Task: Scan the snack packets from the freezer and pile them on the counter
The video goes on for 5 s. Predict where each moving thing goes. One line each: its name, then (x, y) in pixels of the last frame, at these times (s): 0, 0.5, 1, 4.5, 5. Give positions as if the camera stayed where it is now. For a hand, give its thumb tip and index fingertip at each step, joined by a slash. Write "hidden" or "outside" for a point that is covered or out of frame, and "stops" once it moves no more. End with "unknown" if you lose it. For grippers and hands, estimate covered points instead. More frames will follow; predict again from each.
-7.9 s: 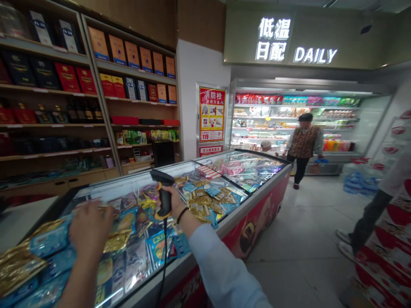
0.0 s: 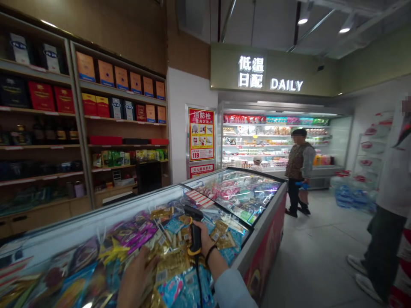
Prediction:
black and yellow barcode scanner: (195, 229) (195, 227) (191, 231) outside outside
gold snack packet: (156, 251) (152, 229) (151, 227) hidden hidden
left hand: (157, 253)/(153, 252) (147, 237)/(143, 227) (140, 233)/(134, 223) unknown
right hand: (194, 218)/(190, 223) (194, 218)/(188, 221) (188, 225)/(187, 227) outside outside

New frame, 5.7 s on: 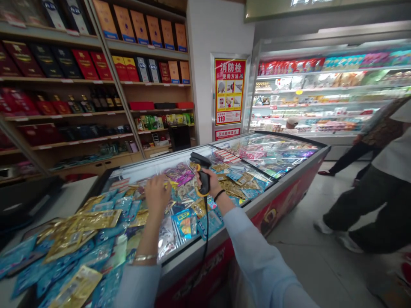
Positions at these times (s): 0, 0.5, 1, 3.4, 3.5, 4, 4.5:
black and yellow barcode scanner: (202, 173) (231, 172) (232, 175) (228, 179) (228, 179) (231, 175) (213, 169)
gold snack packet: hidden hidden hidden (195, 163) (195, 162) (194, 164) (163, 169)
left hand: (168, 182)/(167, 180) (193, 185)/(194, 184) (198, 190)/(195, 187) (187, 164)/(186, 163) (187, 164)/(186, 163) (186, 166)/(184, 163) (151, 173)/(150, 166)
right hand: (202, 169)/(198, 170) (231, 168)/(229, 169) (231, 170)/(229, 172) (225, 175)/(224, 176) (225, 175)/(224, 176) (231, 170)/(227, 172) (212, 166)/(209, 167)

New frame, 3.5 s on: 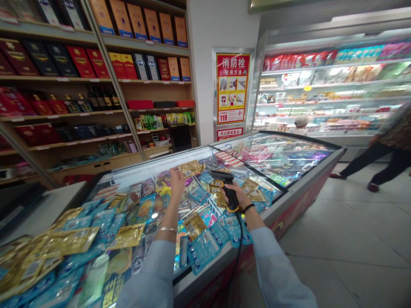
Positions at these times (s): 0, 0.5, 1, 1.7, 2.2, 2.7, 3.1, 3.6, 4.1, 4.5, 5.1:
black and yellow barcode scanner: (228, 190) (231, 185) (208, 179) (93, 234) (90, 247) (101, 239) (140, 211) (200, 179) (219, 179) (220, 179) (212, 185)
gold snack packet: (189, 169) (189, 170) (149, 178) (62, 239) (53, 246) (55, 245) stops
blue snack packet: hidden hidden hidden hidden hidden hidden hidden hidden (197, 194) (194, 190) (180, 180)
left hand: (180, 171)/(179, 169) (179, 173)/(177, 169) (134, 184)/(133, 175) (29, 247)/(43, 234) (32, 254)/(8, 259) (12, 257)/outside (40, 233)/(41, 227) (180, 190)/(166, 180) (200, 201)/(188, 191) (194, 197)/(187, 182) (178, 188)/(174, 174)
right hand: (224, 185)/(223, 186) (231, 180)/(227, 182) (208, 176)/(204, 176) (86, 225)/(81, 236) (82, 231)/(63, 249) (97, 226)/(89, 241) (135, 203)/(133, 209) (198, 174)/(195, 177) (215, 173)/(210, 176) (218, 175)/(217, 177) (209, 182)/(208, 183)

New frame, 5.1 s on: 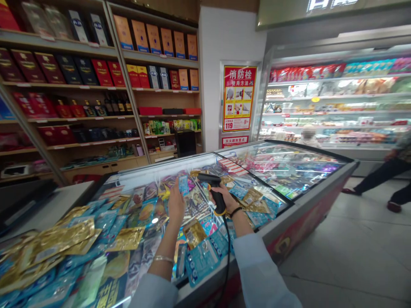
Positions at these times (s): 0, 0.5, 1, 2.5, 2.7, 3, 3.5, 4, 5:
black and yellow barcode scanner: (215, 192) (215, 194) (216, 195) hidden (126, 222) (119, 236) (120, 236) (129, 230) (232, 192)
blue snack packet: (184, 185) (183, 182) (182, 184) (66, 224) (58, 231) (64, 232) (64, 234) stops
left hand: (181, 193)/(178, 179) (179, 192)/(175, 178) (181, 191)/(174, 177) (57, 237)/(49, 223) (43, 247)/(25, 235) (46, 249)/(40, 245) (55, 249)/(51, 241) (70, 241)/(66, 232) (194, 202)/(193, 198)

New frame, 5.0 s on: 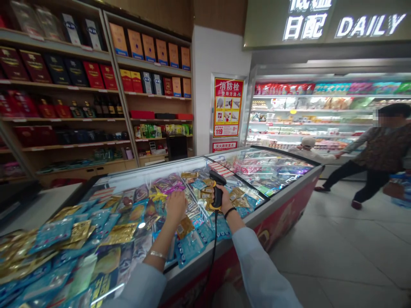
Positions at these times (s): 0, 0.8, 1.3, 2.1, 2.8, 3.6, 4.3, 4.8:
black and yellow barcode scanner: (217, 189) (221, 191) (221, 190) (220, 190) (217, 190) (219, 193) (197, 185) (127, 213)
gold snack packet: (184, 226) (184, 225) (179, 193) (190, 173) (191, 166) (192, 182) (127, 178) (54, 222)
left hand: (184, 199)/(183, 196) (180, 221)/(181, 216) (170, 193)/(166, 189) (184, 174)/(180, 170) (185, 166)/(181, 162) (185, 181)/(187, 180) (118, 178)/(115, 177) (19, 223)/(34, 220)
right hand: (217, 185)/(214, 187) (220, 186)/(218, 188) (221, 186)/(218, 188) (218, 186)/(216, 187) (214, 187)/(213, 189) (217, 187)/(216, 189) (193, 181)/(192, 183) (125, 205)/(124, 209)

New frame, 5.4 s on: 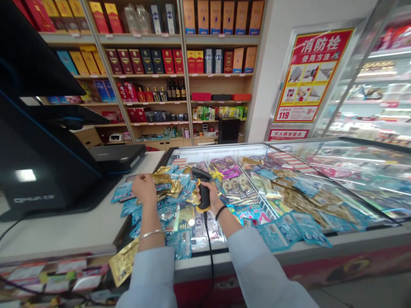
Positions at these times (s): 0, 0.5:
left hand: (146, 175)/(147, 175) (148, 180)/(139, 182)

